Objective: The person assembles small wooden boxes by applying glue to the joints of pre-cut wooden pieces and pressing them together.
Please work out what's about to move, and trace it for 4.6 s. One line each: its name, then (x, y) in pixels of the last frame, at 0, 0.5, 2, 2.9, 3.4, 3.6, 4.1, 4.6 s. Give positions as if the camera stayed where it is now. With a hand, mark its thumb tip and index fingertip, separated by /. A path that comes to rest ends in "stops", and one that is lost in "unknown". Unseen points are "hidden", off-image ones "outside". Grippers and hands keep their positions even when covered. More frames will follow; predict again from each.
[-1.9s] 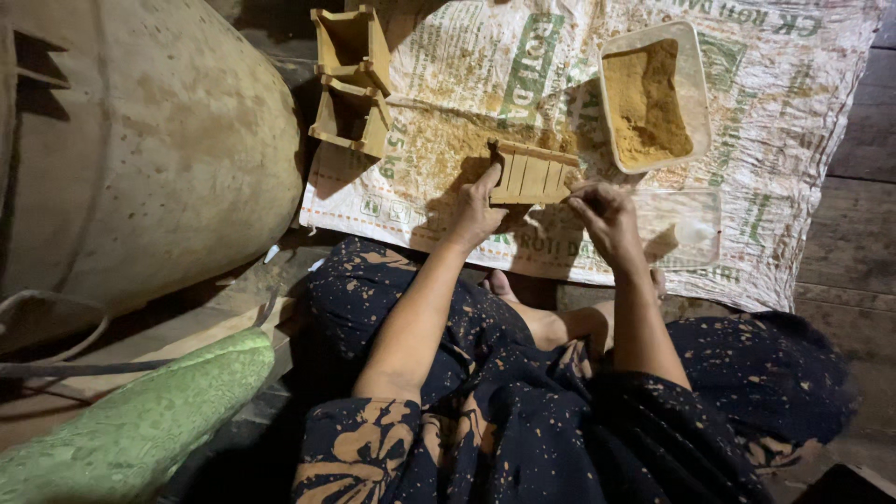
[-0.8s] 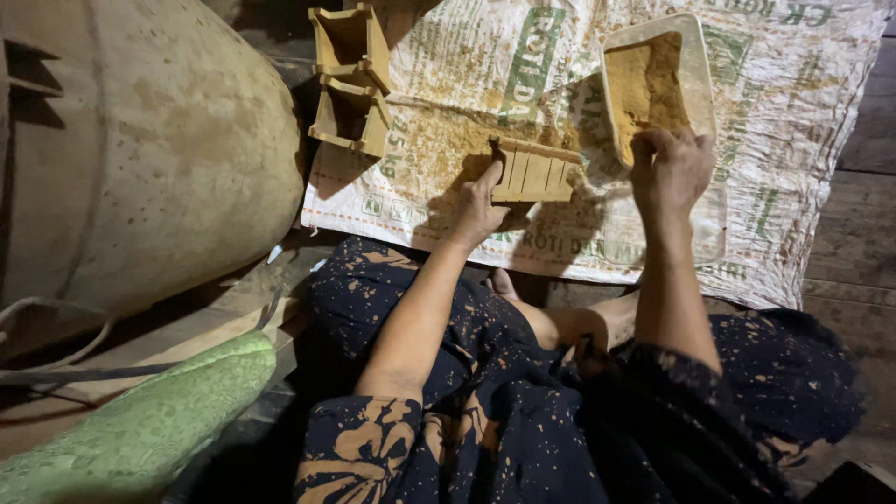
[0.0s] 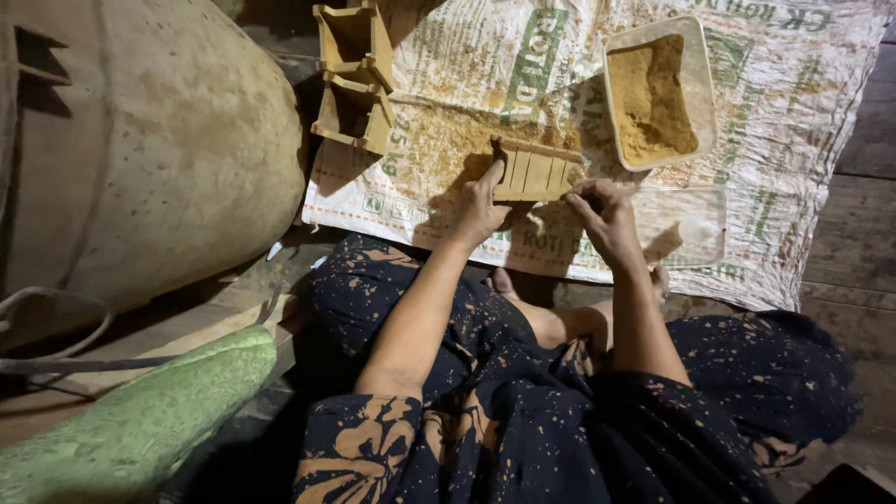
small white glue bottle: (700, 231) (700, 231) (705, 233) (535, 230) (527, 232) (524, 231) (520, 233) (517, 235)
right hand: (567, 196)/(571, 194) (569, 193)/(585, 176) (690, 235)/(708, 233) (539, 238)/(546, 224) (543, 239)/(537, 226) (541, 240)/(533, 228) (536, 240)/(526, 228) (535, 241)/(523, 229)

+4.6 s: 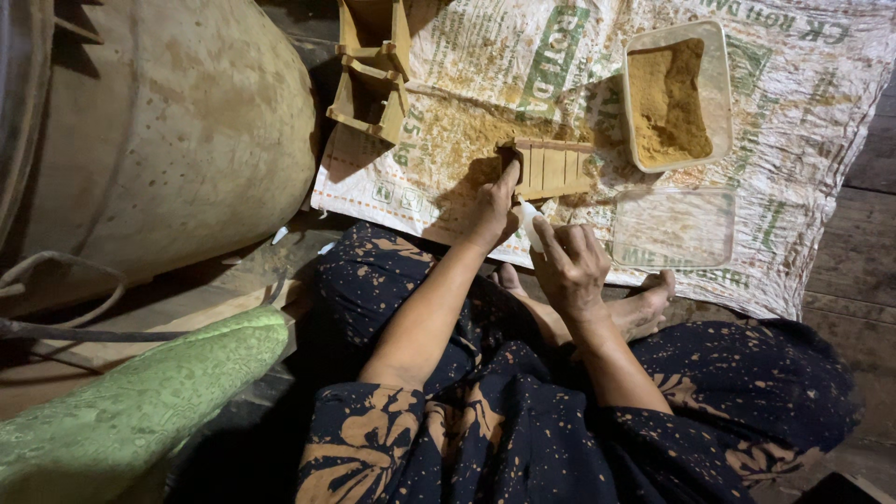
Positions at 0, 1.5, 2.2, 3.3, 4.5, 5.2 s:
small slatted wooden box: (552, 169) (550, 169) (548, 169) (513, 154) (542, 190) (523, 155)
small white glue bottle: (533, 228) (565, 220) (583, 216) (693, 239) stops
left hand: (515, 205)/(519, 163) (536, 209)/(521, 167) (536, 212)/(522, 167) (510, 186)/(511, 156) (524, 187)/(512, 208) (530, 191)/(535, 187)
right hand: (547, 237)/(537, 224) (576, 229)/(570, 214) (592, 228)/(588, 211) (679, 246)/(706, 229) (578, 188)/(566, 192) (665, 140)/(664, 137)

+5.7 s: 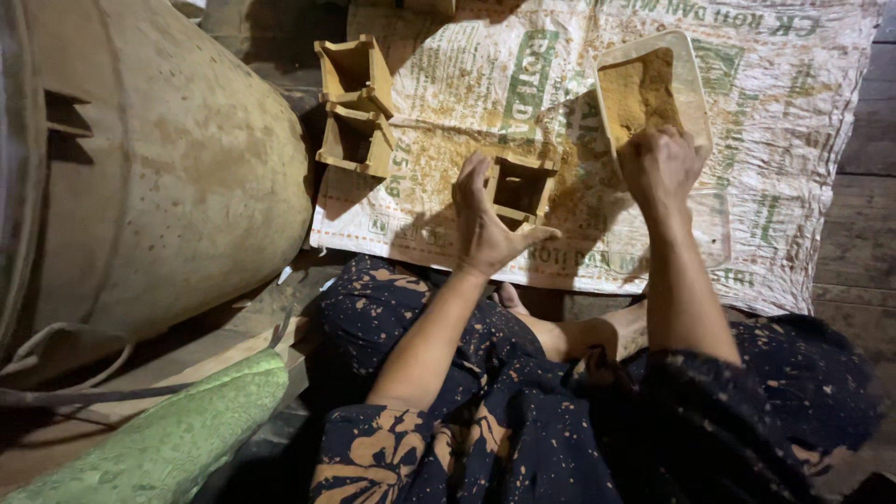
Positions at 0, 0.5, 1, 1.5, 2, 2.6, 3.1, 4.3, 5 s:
small slatted wooden box: (519, 189) (530, 185) (533, 187) (542, 187) (541, 188) (543, 187) (540, 185) (546, 188) (548, 192)
left hand: (559, 233)/(492, 159) (533, 218)/(522, 156) (538, 220)/(511, 148) (537, 222)/(521, 155) (537, 219)/(522, 151) (540, 223)/(519, 150) (532, 223)/(518, 145) (535, 225)/(526, 151) (536, 231)/(531, 154)
right hand: (635, 142)/(639, 147) (581, 188)/(585, 183) (578, 204)/(581, 200) (587, 203)/(577, 205) (596, 218)/(585, 198) (642, 176)/(639, 163) (624, 162)/(624, 163) (575, 213)/(585, 200) (641, 161)/(648, 161)

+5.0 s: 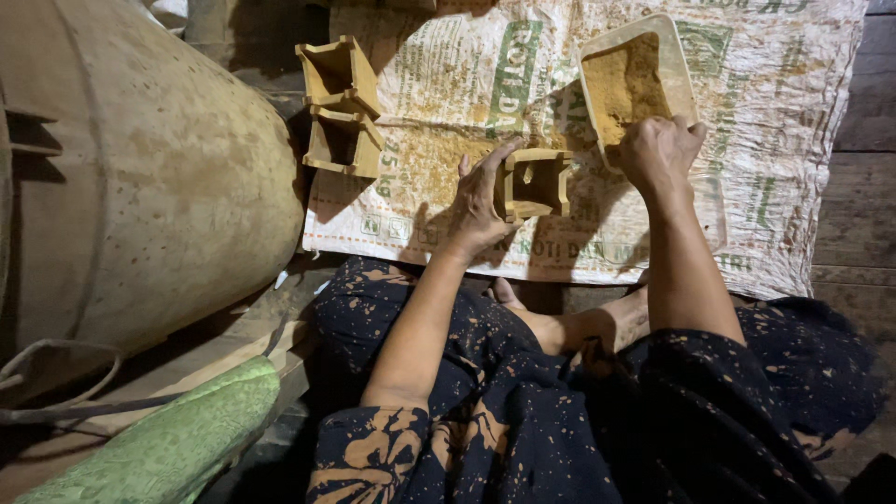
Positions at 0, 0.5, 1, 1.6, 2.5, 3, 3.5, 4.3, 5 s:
small slatted wooden box: (535, 183) (536, 184) (541, 187) (539, 197) (549, 206) (545, 205) (545, 205) (544, 205) (540, 182)
left hand: (526, 224)/(515, 145) (526, 224)/(514, 147) (530, 228)/(519, 147) (539, 235)/(521, 156) (547, 225)/(539, 171) (556, 224)/(544, 176) (556, 232)/(546, 181) (538, 232)/(539, 172) (537, 223)/(511, 154)
right hand: (631, 147)/(639, 146) (572, 162)/(573, 159) (566, 161)/(573, 153) (590, 159)/(588, 144) (572, 183)/(569, 186) (563, 185)/(556, 188) (569, 203)/(556, 201) (576, 194)/(562, 195) (625, 136)/(626, 138)

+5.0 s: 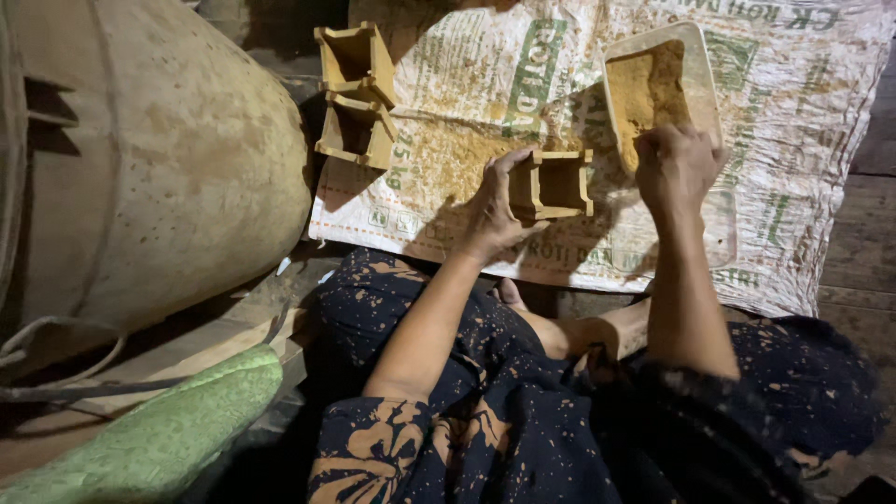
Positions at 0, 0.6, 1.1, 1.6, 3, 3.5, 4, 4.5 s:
small white glue bottle: (691, 237) (691, 237) (691, 237) (691, 237) (691, 237) (691, 237) (705, 232) (620, 230)
left hand: (548, 225)/(527, 155) (558, 216)/(528, 156) (549, 217)/(527, 162) (559, 220)/(527, 155) (549, 207)/(523, 153) (551, 221)/(509, 158) (551, 213)/(510, 155) (554, 213)/(515, 156)
right hand: (641, 143)/(642, 146) (547, 216)/(553, 217) (532, 210)/(541, 192) (669, 143)/(665, 169) (535, 198)/(545, 198) (697, 250)/(753, 257) (693, 222)/(703, 215) (614, 239)/(631, 226)

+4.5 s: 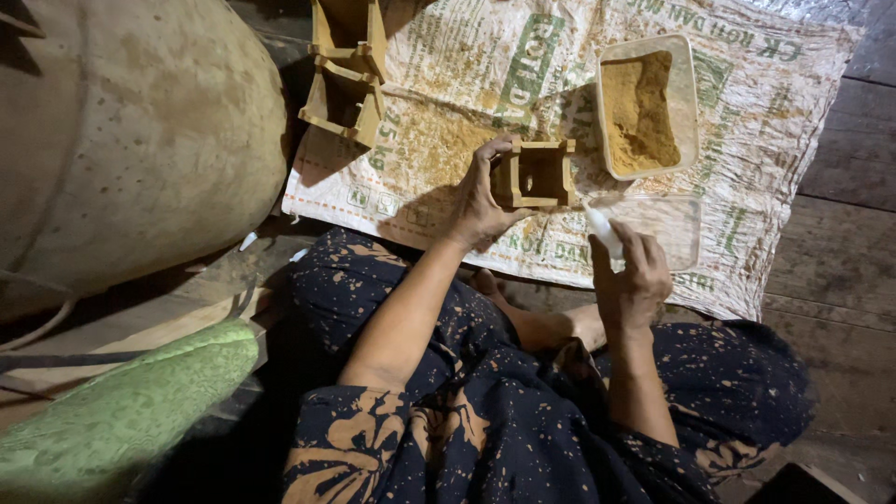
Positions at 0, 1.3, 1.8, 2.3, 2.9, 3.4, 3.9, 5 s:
small slatted wooden box: (536, 174) (537, 175) (538, 174) (538, 175) (548, 193) stops
small white glue bottle: (602, 230) (586, 234) (584, 235) (586, 235) (611, 211) (599, 205) (599, 205) (582, 209)
left hand: (541, 208)/(510, 146) (538, 209)/(511, 149) (535, 206)/(511, 148) (537, 209)/(511, 149) (538, 217)/(534, 165) stops
right hand: (595, 238)/(613, 226) (594, 239)/(592, 229) (592, 237)/(586, 227) (594, 238)/(589, 230) (612, 213)/(614, 205) (603, 205)/(600, 200) (604, 205)/(601, 202) (580, 212)/(588, 203)

